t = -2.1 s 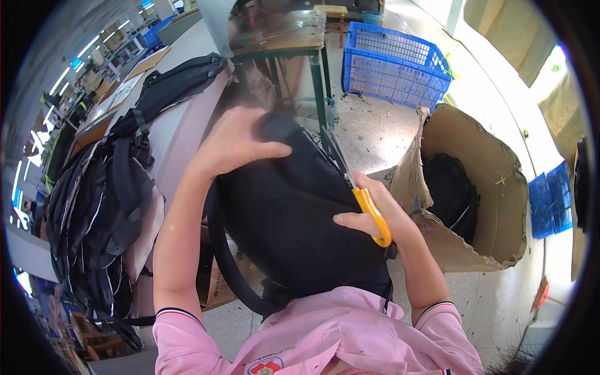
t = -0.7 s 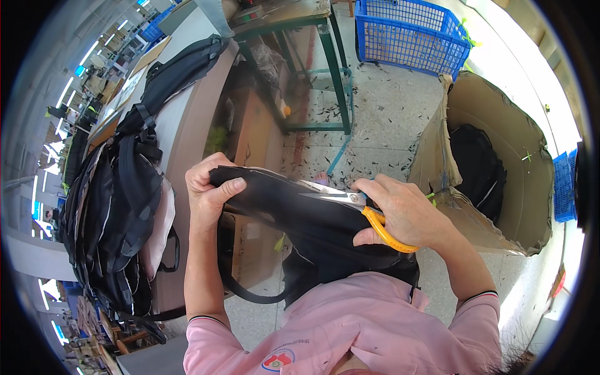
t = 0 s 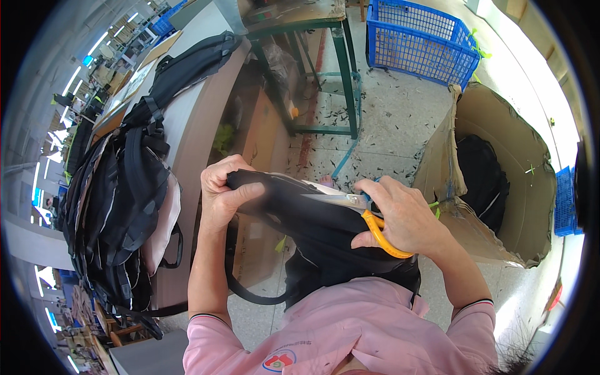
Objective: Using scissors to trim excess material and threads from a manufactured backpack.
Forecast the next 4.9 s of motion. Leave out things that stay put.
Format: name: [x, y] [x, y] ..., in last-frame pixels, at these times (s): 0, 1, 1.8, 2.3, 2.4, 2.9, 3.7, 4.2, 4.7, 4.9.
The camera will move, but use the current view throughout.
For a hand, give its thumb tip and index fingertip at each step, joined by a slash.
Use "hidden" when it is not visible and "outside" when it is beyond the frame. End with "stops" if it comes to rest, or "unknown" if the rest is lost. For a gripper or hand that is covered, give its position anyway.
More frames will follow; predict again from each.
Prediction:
yellow-handled scissors: [366, 206] [362, 204] [369, 187] [364, 179] [364, 179] [371, 185] [371, 186] [423, 195] [425, 234] [415, 236]
black backpack panel with straps: [314, 225] [313, 227] [326, 225] [333, 229] [332, 230] [337, 232] [345, 238] [326, 226] [324, 232] [323, 238]
left hand: [265, 191]/[257, 182] [264, 192]/[260, 184] [294, 184]/[295, 173] [312, 191]/[309, 173] [313, 192]/[309, 175] [308, 197]/[294, 141] [322, 204]/[300, 129] [225, 187]/[227, 169] [209, 189]/[210, 175] [213, 191]/[215, 178]
right hand: [354, 247]/[363, 189] [352, 237]/[358, 188] [357, 232]/[365, 171] [357, 225]/[362, 162] [357, 225]/[364, 163] [362, 218]/[371, 171] [366, 221]/[372, 174] [408, 222]/[410, 185] [408, 268]/[416, 218] [407, 273]/[411, 223]

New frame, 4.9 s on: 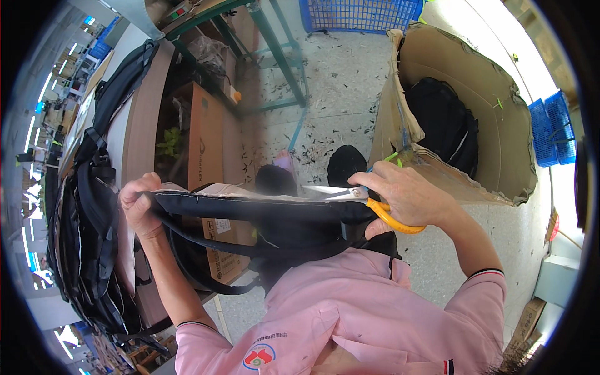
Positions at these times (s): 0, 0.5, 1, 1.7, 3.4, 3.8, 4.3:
yellow-handled scissors: [367, 198] [354, 206] [339, 205] [333, 202] [378, 208] [381, 206] [322, 162]
black backpack panel with straps: [267, 220] [258, 223] [254, 224] [255, 223] [262, 226] [265, 219] [293, 203]
left hand: [147, 204]/[148, 191] [151, 207]/[148, 191] [153, 212]/[151, 198] [154, 208]/[152, 199] [141, 204]/[139, 206] [142, 200]/[144, 191] [236, 159]/[222, 150]
right hand: [367, 239]/[359, 183] [358, 246]/[354, 200] [344, 245]/[339, 195] [338, 234]/[335, 194] [376, 247]/[369, 204] [377, 240]/[374, 205] [317, 194]/[309, 148]

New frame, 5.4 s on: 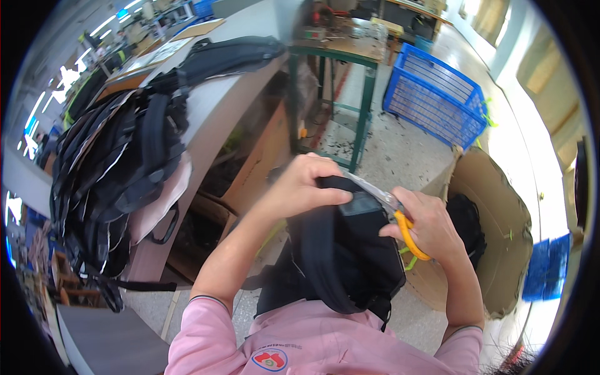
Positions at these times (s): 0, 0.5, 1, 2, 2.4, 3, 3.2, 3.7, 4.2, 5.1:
yellow-handled scissors: [396, 210] [488, 213] [465, 219] [402, 232] [474, 230] [392, 251] [402, 254] [386, 263] [388, 282] [385, 269]
black backpack panel with straps: [345, 244] [403, 227] [461, 235] stops
black backpack panel with straps: [228, 56] [228, 56] [228, 56] [394, 156] [413, 197] [303, 207] [306, 201] [263, 224] [234, 212] [228, 216]
left hand: [348, 205]/[337, 193] [400, 158]/[400, 119] [244, 83]/[232, 61] [375, 146]/[362, 144] [396, 194]/[377, 131] [280, 146]/[280, 147] [292, 131]/[289, 134] [260, 130]/[259, 121] [211, 116]/[207, 117] [197, 120]/[194, 117]
right hand: [382, 238]/[394, 196] [467, 219]/[473, 192] [514, 268]/[521, 271] [377, 225]/[418, 183] [443, 248]/[463, 200] [377, 266]/[384, 244] [389, 267]/[391, 247] [371, 275]/[375, 259] [371, 298]/[386, 273] [372, 283]/[385, 262]

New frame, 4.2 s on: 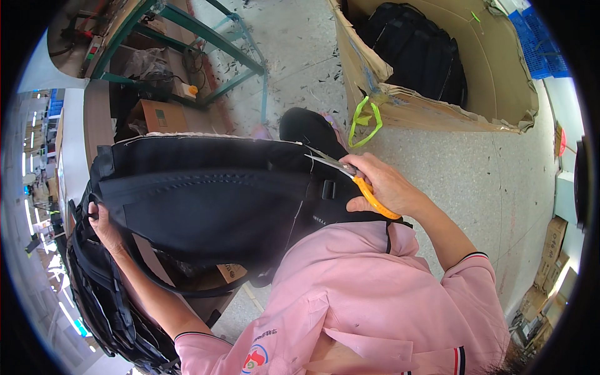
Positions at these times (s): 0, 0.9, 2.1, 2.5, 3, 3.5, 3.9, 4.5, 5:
yellow-handled scissors: [354, 175] [339, 163] [275, 159] [261, 161] [252, 179] [228, 179] [283, 190] [311, 200] [304, 211]
black backpack panel with straps: [216, 197] [214, 205] [222, 205] [221, 203] [222, 213] [216, 212] [238, 206] [250, 215] [259, 215]
left hand: [99, 203]/[100, 205] [98, 217]/[96, 217] [102, 253]/[96, 241] [108, 258]/[101, 246] [112, 267]/[106, 253] [100, 268]/[100, 254] [121, 224]/[118, 211] [135, 207]/[135, 199] [143, 215]/[142, 206]
right hand: [345, 212]/[345, 165] [336, 190]/[332, 156] [286, 203]/[265, 144] [268, 198]/[250, 149] [264, 212]/[241, 170] [244, 219]/[208, 172] [281, 236]/[264, 182] [316, 255]/[303, 185] [306, 255]/[303, 204]

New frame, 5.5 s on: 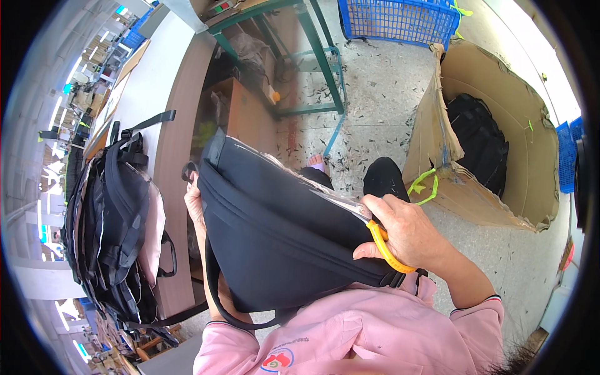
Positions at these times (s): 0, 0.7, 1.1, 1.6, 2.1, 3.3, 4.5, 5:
yellow-handled scissors: [369, 220] [355, 212] [346, 200] [343, 197] [339, 199] [351, 181] [328, 186] [331, 183]
black backpack panel with straps: [281, 232] [279, 231] [279, 230] [282, 231] [283, 230] [255, 209] [256, 216] [255, 220]
left hand: [201, 183]/[200, 174] [209, 181]/[202, 181] [207, 177]/[204, 178] [211, 177]/[208, 178] [216, 177]/[213, 183] [188, 155]/[189, 147] [204, 171]/[199, 165] [208, 172]/[204, 171]
right hand: [355, 260]/[366, 208] [342, 248]/[354, 199] [335, 237]/[344, 179] [330, 233]/[341, 179] [325, 231]/[337, 188] [333, 210]/[338, 174] [307, 217]/[322, 168] [312, 216]/[323, 164]

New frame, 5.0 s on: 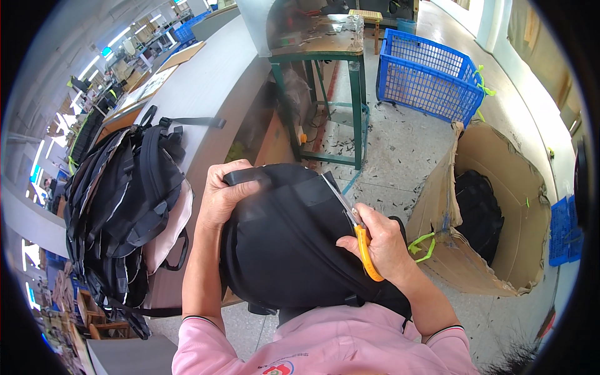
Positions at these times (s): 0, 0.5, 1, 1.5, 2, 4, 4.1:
yellow-handled scissors: [358, 223] [370, 216] [374, 201] [412, 179] [438, 242] [439, 232] [437, 232]
black backpack panel with straps: [291, 239] [291, 241] [297, 240] [324, 227] [329, 226] [352, 253] [353, 253]
left hand: [261, 186]/[257, 184] [266, 195]/[265, 188] [276, 194]/[275, 186] [258, 232]/[259, 209] [288, 214]/[305, 198] [334, 241]/[357, 225] [335, 241]/[358, 224]
right hand: [336, 247]/[355, 207] [356, 245]/[364, 204] [357, 240]/[363, 196] [384, 207]/[388, 171] [419, 267]/[424, 227] [430, 259]/[440, 222] [429, 259]/[439, 221]

